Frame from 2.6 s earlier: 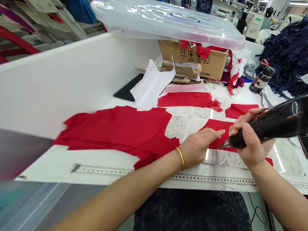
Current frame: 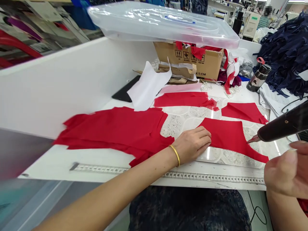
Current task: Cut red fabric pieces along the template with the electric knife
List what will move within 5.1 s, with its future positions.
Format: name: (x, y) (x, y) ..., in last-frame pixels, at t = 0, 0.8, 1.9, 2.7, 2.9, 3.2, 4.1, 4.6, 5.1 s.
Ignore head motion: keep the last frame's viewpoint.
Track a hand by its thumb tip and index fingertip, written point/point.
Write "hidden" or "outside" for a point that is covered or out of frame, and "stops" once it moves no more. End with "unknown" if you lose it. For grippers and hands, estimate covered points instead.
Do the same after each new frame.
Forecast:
black electric knife: (285, 125) (285, 125) (285, 125) (285, 125) (279, 108) (270, 119) (261, 120) (294, 128) (302, 129)
red fabric panel: (225, 135) (222, 130) (222, 130) (224, 135) (225, 135) (220, 134) (214, 131) (222, 133) (221, 131)
left hand: (210, 142)/(210, 145) (214, 140)/(212, 141) (210, 144)/(211, 146) (198, 150)/(213, 146) (197, 149)/(212, 145) (198, 149)/(213, 146) (198, 148)/(212, 145) (210, 155)/(224, 150) (230, 156)/(232, 147)
right hand: (241, 149)/(244, 137) (217, 141)/(217, 145) (218, 138)/(219, 143) (272, 129)/(307, 115) (259, 110)/(273, 95) (246, 115)/(257, 103) (226, 120)/(236, 118) (266, 124)/(273, 119) (267, 125)/(277, 121)

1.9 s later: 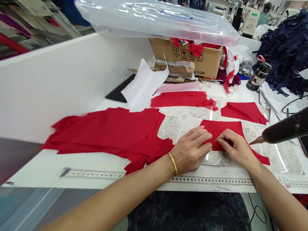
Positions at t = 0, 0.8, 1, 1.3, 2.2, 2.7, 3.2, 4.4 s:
black electric knife: (286, 128) (286, 128) (283, 108) (275, 120) (267, 121) (297, 130) (302, 131) outside
red fabric panel: (222, 132) (224, 136) (225, 136) (220, 135) (213, 132) (222, 134) stops
left hand: (210, 147)/(210, 148) (197, 152)/(213, 147) (196, 151)/(212, 146) (197, 151)/(213, 148) (197, 150)/(212, 146) (209, 157)/(224, 152) (230, 159)/(232, 148) (253, 173)/(252, 154)
right hand: (218, 139)/(219, 145) (275, 132)/outside (262, 111)/(276, 96) (248, 117)/(260, 105) (227, 123)/(238, 121) (269, 127)/(276, 121) (271, 128)/(281, 123) outside

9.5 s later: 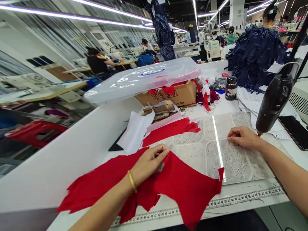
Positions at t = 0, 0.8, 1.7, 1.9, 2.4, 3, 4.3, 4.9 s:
red fabric panel: hidden (190, 175) (203, 157) (201, 158) (193, 165) (185, 170) (185, 170) (204, 163)
sheer red mesh piece: (171, 131) (171, 131) (171, 131) (171, 131) (171, 131) (170, 130) (198, 190) (208, 160)
right hand: (226, 139)/(229, 141) (221, 168)/(221, 168) (235, 127)/(233, 127) (233, 130)/(233, 128) (230, 130)/(231, 129) (215, 125)/(216, 124) (247, 171)/(241, 167) (229, 140)/(232, 145)

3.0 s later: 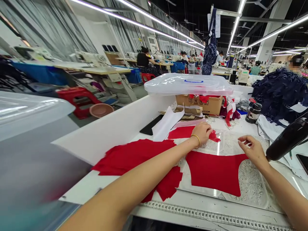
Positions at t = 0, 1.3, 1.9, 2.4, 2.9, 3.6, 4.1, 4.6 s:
black electric knife: (288, 138) (288, 138) (288, 138) (288, 138) (288, 138) (280, 142) (271, 131) (282, 133)
red fabric panel: (215, 171) (215, 171) (219, 174) (217, 173) (211, 171) (211, 168) (209, 167) (207, 165)
sheer red mesh piece: (192, 133) (218, 201) (220, 174) (218, 173) (212, 171) (212, 168) (209, 167) (207, 165)
left hand: (210, 130)/(210, 133) (199, 176)/(198, 184) (207, 153)/(208, 155) (200, 157)/(194, 151) (188, 154)/(185, 146) (227, 190)/(230, 165) (221, 185)/(225, 163) (235, 188)/(237, 164)
right hand: (239, 141)/(238, 141) (275, 191)/(267, 187) (246, 161)/(248, 166) (245, 159)/(250, 165) (248, 151)/(251, 154) (260, 152)/(268, 145) (253, 131)/(257, 129) (262, 131)/(266, 127)

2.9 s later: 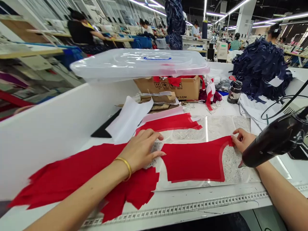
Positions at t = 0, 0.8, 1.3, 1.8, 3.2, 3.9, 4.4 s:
black electric knife: (274, 140) (258, 122) (249, 111) (260, 111) hidden (266, 111) (254, 126)
red fabric panel: (194, 161) (193, 158) (191, 158) (188, 157) (187, 156) (190, 159) (199, 152)
sheer red mesh piece: (195, 161) (194, 158) (191, 158) (188, 157) (187, 156) (191, 159) (199, 152)
left hand: (165, 150)/(160, 142) (212, 176)/(213, 151) (206, 172)/(209, 149) (219, 172)/(220, 149) (237, 162)/(232, 143) (227, 135)/(226, 136) (215, 160)/(221, 154)
right hand: (230, 134)/(234, 136) (240, 135)/(249, 126) (232, 113)/(237, 110) (242, 111)/(246, 106) unknown

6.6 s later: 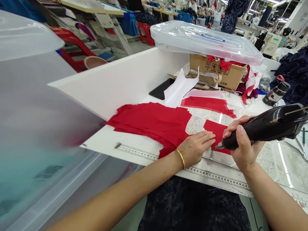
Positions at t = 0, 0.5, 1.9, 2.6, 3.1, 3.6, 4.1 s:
black electric knife: (267, 126) (281, 135) outside (247, 93) (239, 92) (241, 99) (246, 103)
red fabric panel: (217, 133) (223, 137) (232, 140) (224, 140) stops
sheer red mesh piece: (217, 133) (223, 137) (232, 140) (224, 140) stops
left hand: (204, 144)/(217, 141) (203, 143)/(215, 141) (202, 144)/(216, 142) (200, 148)/(213, 142) (201, 149)/(213, 143) (202, 150)/(214, 145) (206, 149)/(213, 147)
right hand: (236, 126)/(241, 123) (255, 129)/(260, 127) (289, 138)/(293, 132) (227, 91)/(233, 90) (219, 90)/(225, 92) (219, 99)/(224, 95) (223, 104)/(228, 100)

